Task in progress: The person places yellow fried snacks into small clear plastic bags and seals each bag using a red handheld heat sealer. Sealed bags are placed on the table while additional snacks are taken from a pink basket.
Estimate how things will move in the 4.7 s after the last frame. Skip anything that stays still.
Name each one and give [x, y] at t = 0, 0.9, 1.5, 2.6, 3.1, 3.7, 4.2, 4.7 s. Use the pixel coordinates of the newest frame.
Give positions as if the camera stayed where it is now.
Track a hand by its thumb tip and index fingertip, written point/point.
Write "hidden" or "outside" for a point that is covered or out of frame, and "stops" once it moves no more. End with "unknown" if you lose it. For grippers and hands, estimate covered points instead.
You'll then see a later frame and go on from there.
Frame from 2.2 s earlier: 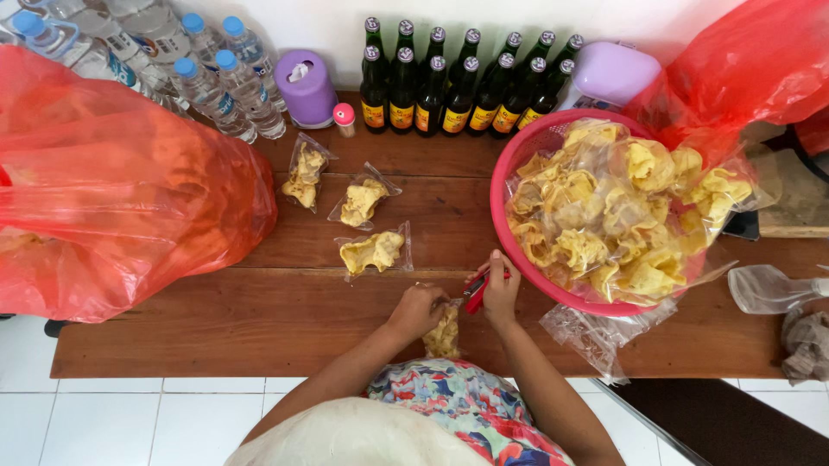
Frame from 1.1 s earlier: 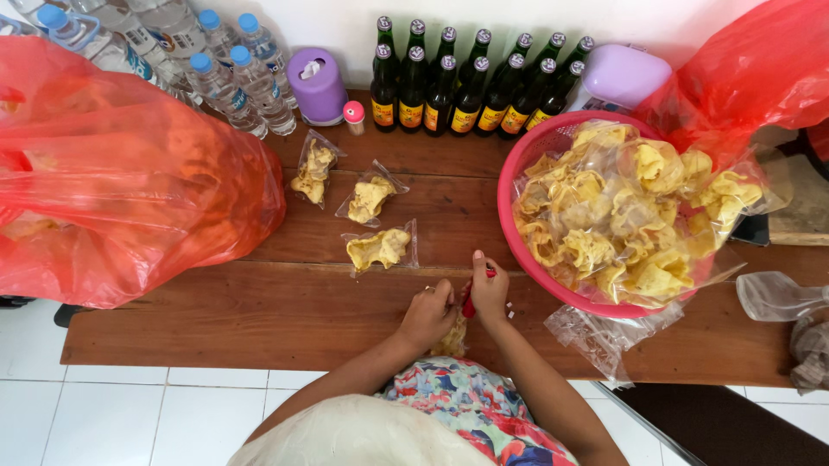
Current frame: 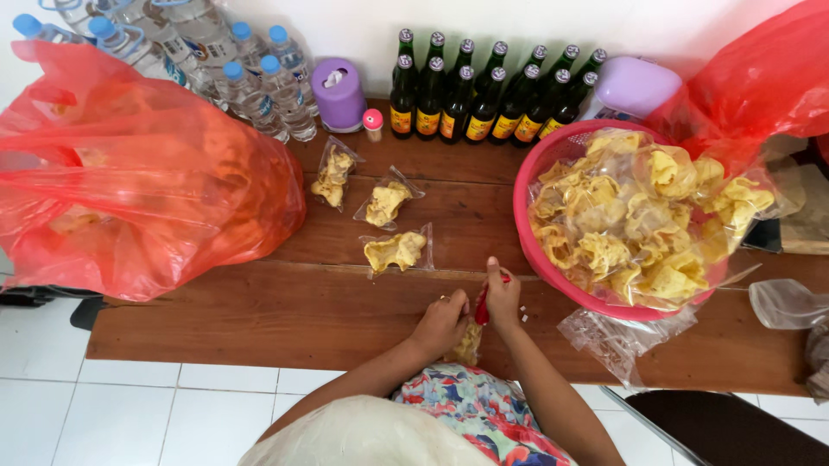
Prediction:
red handheld sealer: [484, 302] [752, 329] [767, 267] [502, 317] [499, 310] [495, 300] stops
small clear bag of yellow snacks: [468, 340] [332, 234] stops
small clear bag of yellow snacks: hidden hidden [681, 281] [472, 343] [469, 339] [477, 326] stops
left hand: [468, 315]/[462, 307] [690, 292]/[706, 262] [660, 236]/[662, 229] [453, 318]/[451, 311] [457, 319]/[449, 307] [476, 318]/[473, 316] [481, 321]/[480, 318] [477, 321]/[467, 317]
right hand: [493, 257]/[486, 281] [729, 299]/[751, 269] [723, 251]/[724, 251] [493, 313]/[492, 308] [490, 312]/[487, 305] [489, 268]/[492, 285] stops

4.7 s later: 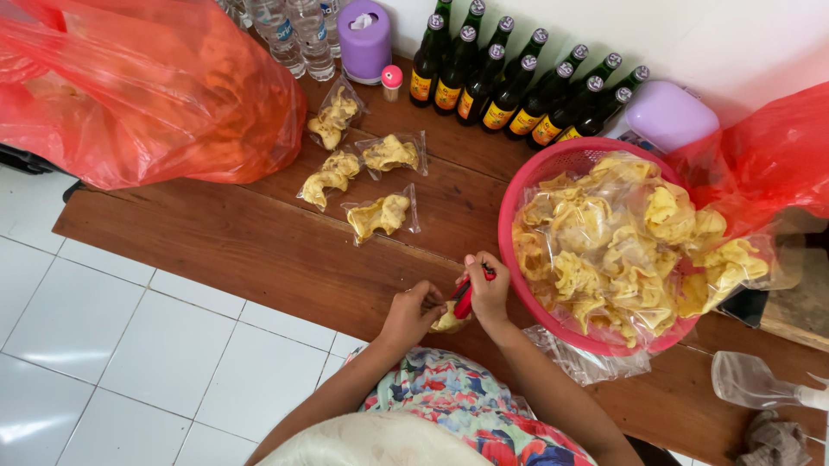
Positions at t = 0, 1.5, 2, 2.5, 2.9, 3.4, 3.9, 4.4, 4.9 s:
red handheld sealer: [468, 293] [468, 298] [469, 289] [448, 294] [469, 302] [457, 292] [456, 300] [479, 298] [539, 308]
small clear bag of yellow snacks: [447, 317] [442, 320] [439, 321] [428, 318] [429, 318] [443, 319] [443, 311] [414, 297] [370, 161]
left hand: [445, 308]/[436, 301] [440, 301]/[439, 295] [438, 303]/[437, 297] [429, 298]/[424, 291] [429, 300]/[422, 289] [439, 307]/[432, 302] [450, 321]/[432, 309] [421, 280]/[423, 266] [511, 245]/[520, 215]
right hand: [470, 257]/[472, 275] [471, 256]/[466, 272] [456, 256]/[465, 269] [440, 297]/[442, 290] [459, 268]/[462, 275] [462, 243]/[462, 266] [453, 247]/[461, 272] [471, 254]/[484, 275] [651, 255]/[662, 247]

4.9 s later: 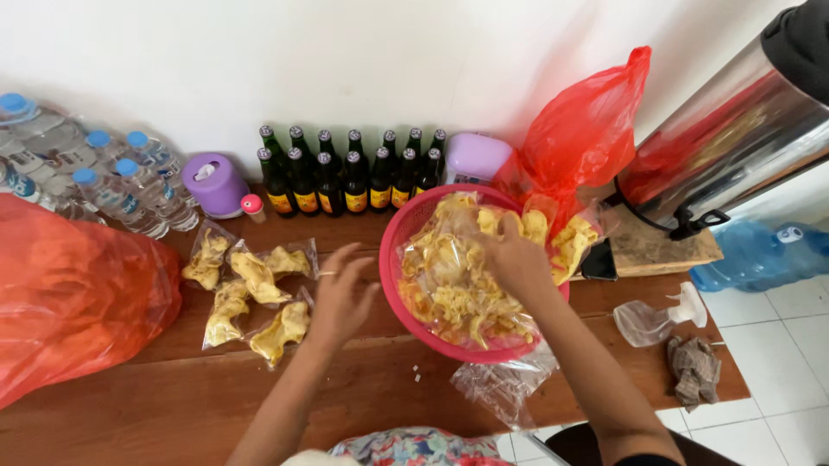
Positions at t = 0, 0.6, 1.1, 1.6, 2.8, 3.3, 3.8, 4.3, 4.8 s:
red handheld sealer: [409, 327] [471, 301] [380, 378] [387, 368] [388, 365] hidden hidden hidden [389, 391]
small clear bag of yellow snacks: hidden [403, 334] [332, 383] [332, 386] [338, 385] [335, 390] [336, 391] [340, 389] [342, 392]
left hand: [378, 288]/[372, 260] [391, 290]/[392, 273] [315, 373]/[303, 372] [320, 359]/[315, 359] [321, 358]/[320, 360] [318, 369]/[313, 368] [315, 373]/[319, 371] [335, 373]/[331, 370] [337, 377]/[332, 375]
right hand: [482, 248]/[486, 239] [430, 310]/[432, 290] [342, 346]/[343, 348] [345, 352]/[345, 350] [349, 344]/[342, 345] [345, 354]/[348, 350] [348, 358]/[344, 357] [355, 359]/[351, 357] [371, 368]/[371, 373]

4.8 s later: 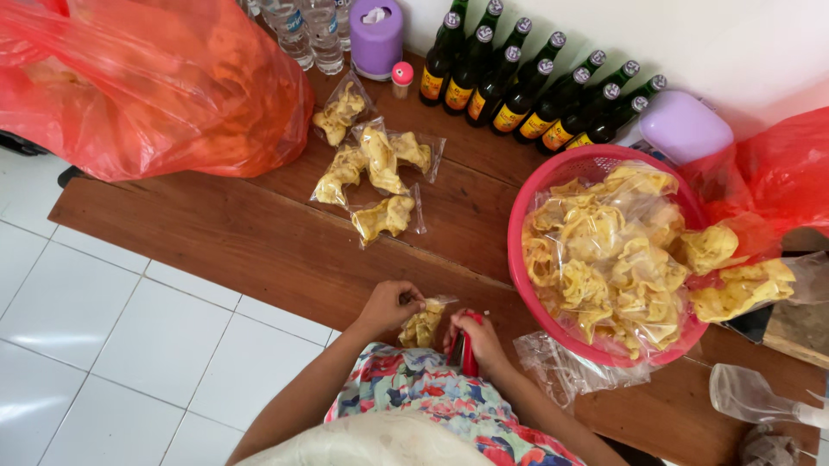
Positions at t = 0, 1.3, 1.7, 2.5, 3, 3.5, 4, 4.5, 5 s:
red handheld sealer: [468, 346] [462, 295] [455, 295] [445, 294] [457, 294] [451, 287] [458, 289] stops
small clear bag of yellow snacks: [422, 321] [436, 328] [443, 329] [442, 331] [418, 316] [414, 325] [416, 325] [431, 325] [436, 327]
left hand: [424, 305]/[419, 300] [429, 317]/[425, 309] [437, 314]/[436, 308] [447, 319]/[442, 292] [411, 294]/[414, 287] [422, 296]/[417, 287] [427, 301]/[424, 293] [436, 303]/[425, 292] [441, 309]/[430, 300]
right hand: [460, 316]/[458, 320] [463, 258]/[459, 277] [457, 260]/[452, 274] [445, 257]/[441, 270] [432, 283]/[431, 279] [433, 292]/[432, 289] [443, 289]/[440, 285] [456, 263]/[453, 269] [457, 252]/[455, 272]

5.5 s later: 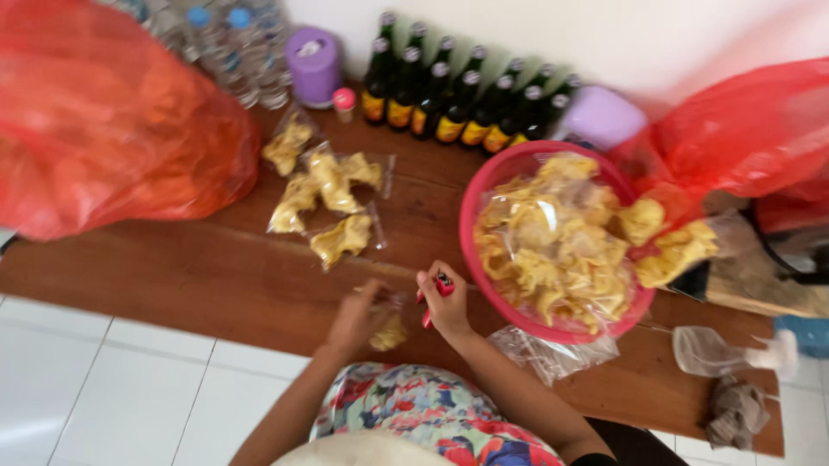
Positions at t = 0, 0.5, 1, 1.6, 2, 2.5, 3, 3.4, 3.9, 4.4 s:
red handheld sealer: [434, 296] [504, 265] [608, 219] [439, 285] [434, 291] [429, 296] [429, 322] [448, 305] [422, 300] [431, 301]
small clear bag of yellow snacks: [387, 326] [298, 203] stops
small clear bag of yellow snacks: hidden hidden [534, 213] [387, 325] [387, 322] [390, 327] [397, 334] [402, 338] [412, 328] [416, 336]
left hand: [397, 301]/[388, 286] [456, 230]/[454, 208] [522, 179]/[535, 167] [360, 280]/[364, 274] [370, 299]/[368, 294] [376, 302]/[373, 296] [380, 315]/[375, 313] [395, 324]/[390, 318] [405, 318]/[398, 313] [402, 322]/[399, 314]
right hand: [423, 272]/[428, 286] [596, 203]/[597, 208] [573, 205]/[577, 201] [413, 279]/[410, 279] [408, 298]/[408, 293] [413, 299]/[415, 296] [424, 315]/[419, 310] [438, 296]/[433, 291] [416, 274]/[419, 285] [428, 264]/[429, 286]

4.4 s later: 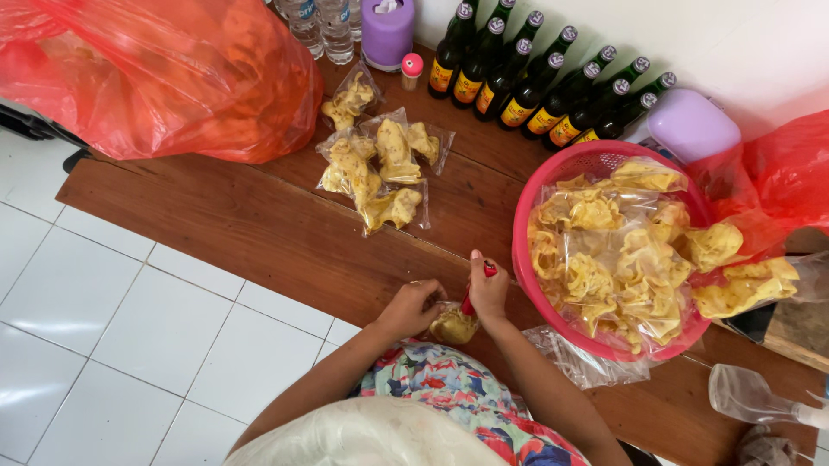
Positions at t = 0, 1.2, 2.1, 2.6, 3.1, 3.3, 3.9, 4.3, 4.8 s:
red handheld sealer: [473, 291] [475, 273] [459, 289] [461, 301] [483, 286] [470, 288] [480, 292] [481, 309] [477, 303]
small clear bag of yellow snacks: [452, 324] [445, 319] [418, 315] [421, 318] [423, 321] [433, 322] stops
left hand: [441, 307]/[439, 298] [452, 308]/[454, 300] [424, 298]/[426, 278] [433, 291]/[432, 287] [433, 300]/[431, 292] [437, 305]/[429, 297] [443, 306]/[434, 289] [445, 305]/[440, 293] [448, 301]/[443, 295]
right hand: [477, 254]/[473, 276] [491, 234]/[480, 252] [442, 291]/[442, 288] [450, 299]/[447, 294] [471, 279]/[465, 271] [477, 258]/[472, 263] [458, 272]/[466, 276] [455, 306]/[452, 295] [459, 301]/[457, 299]

